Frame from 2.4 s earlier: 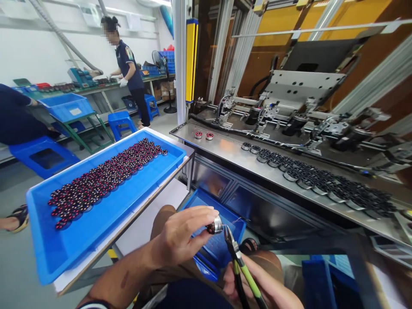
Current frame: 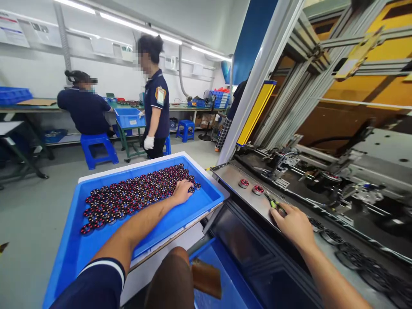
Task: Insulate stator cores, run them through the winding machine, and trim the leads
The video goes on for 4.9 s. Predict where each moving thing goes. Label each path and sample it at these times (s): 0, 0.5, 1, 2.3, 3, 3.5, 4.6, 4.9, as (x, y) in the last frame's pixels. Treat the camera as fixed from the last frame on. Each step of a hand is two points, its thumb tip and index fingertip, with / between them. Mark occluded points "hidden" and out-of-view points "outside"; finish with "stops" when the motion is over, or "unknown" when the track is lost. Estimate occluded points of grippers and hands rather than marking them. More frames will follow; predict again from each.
green-handled cutting pliers: (276, 205) (273, 203) (271, 204) (286, 215) stops
red-wound stator core: (244, 183) (244, 183) (241, 178) outside outside outside outside outside
left hand: (197, 190)/(195, 184) (238, 176)/(235, 173) (249, 183)/(245, 171) outside outside/(278, 300) outside outside outside
right hand: (273, 207)/(274, 204) (266, 203)/(270, 199) (270, 206)/(276, 205) outside outside outside outside outside

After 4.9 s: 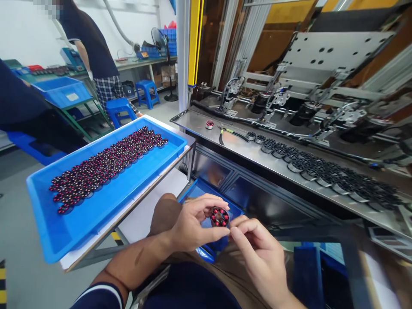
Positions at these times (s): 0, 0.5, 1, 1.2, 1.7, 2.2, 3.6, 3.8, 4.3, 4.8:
red-wound stator core: (220, 217) (217, 220) (216, 221) (210, 216) (209, 217) (207, 217) (229, 228) (227, 223) (225, 214) (225, 225)
left hand: (231, 234)/(227, 206) (227, 231)/(226, 210) (226, 234)/(225, 211) (222, 230)/(218, 205) (220, 229)/(219, 207) (216, 231)/(216, 205) (241, 254)/(233, 213) (239, 249)/(227, 205) (215, 219)/(234, 210) (210, 230)/(211, 210)
right hand: (232, 225)/(234, 236) (234, 217)/(229, 226) (234, 212)/(229, 220) (225, 218)/(223, 218) (225, 217)/(223, 228) (225, 220)/(220, 224) (240, 232)/(237, 235) (242, 226)/(238, 231) (240, 220)/(235, 227) (241, 222)/(236, 231)

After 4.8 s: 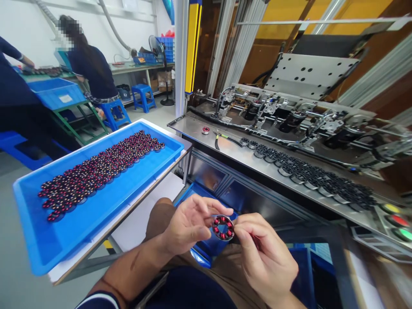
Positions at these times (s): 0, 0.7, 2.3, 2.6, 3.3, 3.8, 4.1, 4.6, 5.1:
red-wound stator core: (223, 227) (224, 227) (225, 225) (219, 235) (212, 231) (216, 230) (222, 219) (217, 228) (222, 218)
left hand: (210, 233)/(210, 214) (229, 246)/(224, 215) (220, 242)/(222, 214) (210, 208)/(225, 225) (202, 201)/(224, 241) (205, 196)/(227, 214) (215, 217)/(227, 213) (214, 204)/(233, 247) (226, 235)/(223, 204)

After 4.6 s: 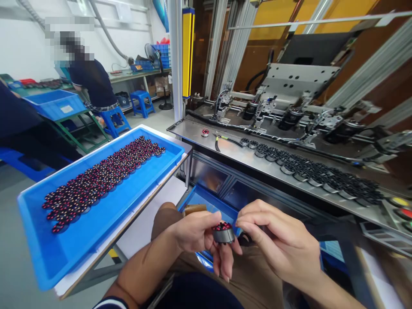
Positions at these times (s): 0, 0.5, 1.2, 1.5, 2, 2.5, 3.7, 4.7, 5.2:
green-handled cutting pliers: (220, 139) (220, 139) (220, 139) (220, 139) (220, 139) (220, 139) (220, 139) (236, 143) (248, 254)
red-wound stator core: (223, 232) (227, 221) (222, 204) (233, 221) (238, 223) (228, 219) (210, 221) (181, 205) (227, 217)
left hand: (218, 207)/(240, 251) (232, 239)/(227, 206) (226, 224)/(221, 202) (234, 242)/(235, 216) (247, 239)/(241, 211) (234, 230)/(235, 209) (209, 229)/(215, 212) (184, 198)/(186, 197) (234, 228)/(228, 209)
right hand: (243, 217)/(238, 230) (247, 212)/(242, 225) (238, 217)/(225, 234) (251, 220)/(223, 223) (245, 235)/(247, 217) (258, 222)/(254, 230) (235, 216)/(229, 222) (232, 133)/(230, 140) (244, 266)/(238, 239)

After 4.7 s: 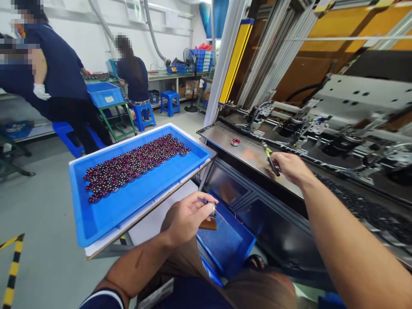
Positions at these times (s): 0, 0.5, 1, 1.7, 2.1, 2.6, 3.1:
green-handled cutting pliers: (271, 160) (282, 286) (294, 303) (287, 296) (294, 300) (293, 291) (286, 288)
red-wound stator core: (211, 210) (260, 235) (270, 245) (266, 243) (270, 248) stops
left hand: (217, 204)/(216, 204) (269, 249)/(261, 227) (283, 265)/(272, 236) (278, 263)/(269, 236) (275, 254)/(270, 236) (273, 251)/(275, 240) (269, 253)/(274, 242)
right hand: (269, 148)/(264, 155) (268, 294)/(262, 262) (271, 303)/(281, 270) (272, 301)/(265, 266) (275, 297)/(276, 265) (273, 288)/(280, 258) (274, 293)/(268, 257)

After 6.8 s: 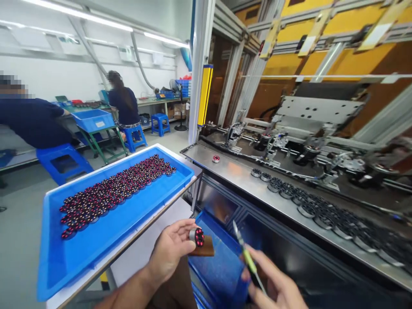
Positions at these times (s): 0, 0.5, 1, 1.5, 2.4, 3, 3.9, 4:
green-handled cutting pliers: (248, 258) (229, 163) (231, 166) (229, 166) (229, 163) (232, 170) stops
red-wound stator core: (197, 236) (153, 189) hidden hidden hidden hidden hidden hidden
red-wound stator core: (216, 159) (216, 159) (216, 159) (216, 159) (203, 171) (263, 289) (242, 264) (239, 267)
left hand: (195, 243)/(193, 222) (157, 194)/(157, 185) (168, 176)/(166, 171) (217, 152)/(215, 148) (209, 175)/(200, 156) outside/(256, 247) (243, 288)/(241, 235) (247, 297)/(240, 234)
right hand: (247, 273)/(237, 242) (226, 168)/(227, 165) (227, 168)/(230, 165) (226, 166)/(230, 164) (223, 160)/(226, 157) outside (257, 265)/(257, 295) (251, 267)/(258, 301)

